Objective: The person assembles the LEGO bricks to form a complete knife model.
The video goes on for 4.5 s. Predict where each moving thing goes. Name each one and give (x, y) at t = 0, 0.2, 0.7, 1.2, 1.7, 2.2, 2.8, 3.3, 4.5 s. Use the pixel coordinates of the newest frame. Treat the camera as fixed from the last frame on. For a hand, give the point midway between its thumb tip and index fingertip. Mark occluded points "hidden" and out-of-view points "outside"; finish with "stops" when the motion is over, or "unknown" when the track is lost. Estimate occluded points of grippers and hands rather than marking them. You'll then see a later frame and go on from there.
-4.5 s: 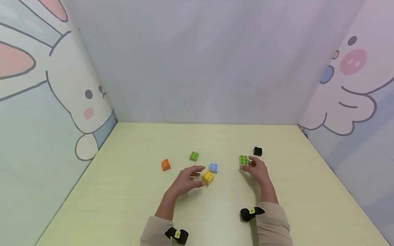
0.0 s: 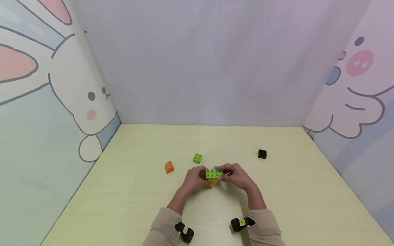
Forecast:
right hand: (217, 176) (217, 177) (215, 177) (215, 177) (215, 177) (216, 176) (222, 171) stops

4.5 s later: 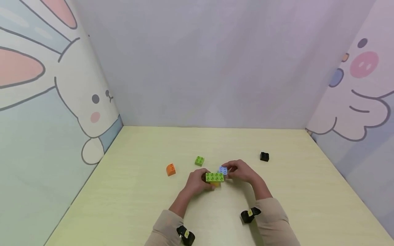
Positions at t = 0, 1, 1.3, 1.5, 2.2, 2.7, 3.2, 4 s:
light blue square brick: (223, 171) (224, 168) (220, 169) (217, 169) (215, 172) stops
right hand: (224, 174) (226, 171) (222, 171) (219, 172) stops

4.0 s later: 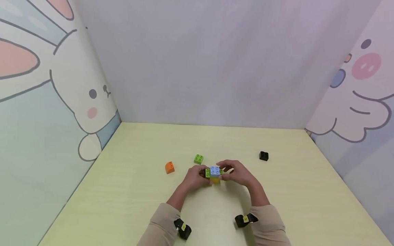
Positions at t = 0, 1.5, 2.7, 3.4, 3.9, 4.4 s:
left hand: (212, 179) (207, 175) (199, 160) (199, 161) (198, 159) (199, 155)

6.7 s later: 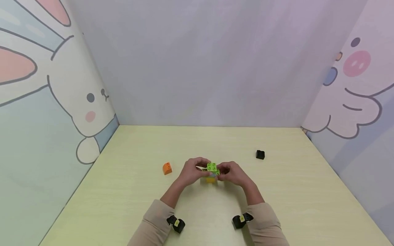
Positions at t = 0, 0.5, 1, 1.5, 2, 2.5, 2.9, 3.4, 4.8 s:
right hand: (216, 176) (216, 176) (215, 176) (216, 176) (216, 176) (216, 176) (219, 174) (231, 170) (260, 166)

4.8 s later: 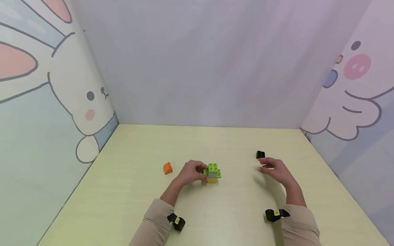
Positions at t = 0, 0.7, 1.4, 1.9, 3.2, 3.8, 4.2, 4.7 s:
black brick: (260, 154) (260, 154) (260, 154) (261, 156) (264, 155) (254, 157) (248, 157) (240, 158)
right hand: (261, 166) (269, 157) (267, 155) (265, 157) (267, 157) (258, 159) (251, 160) (242, 161)

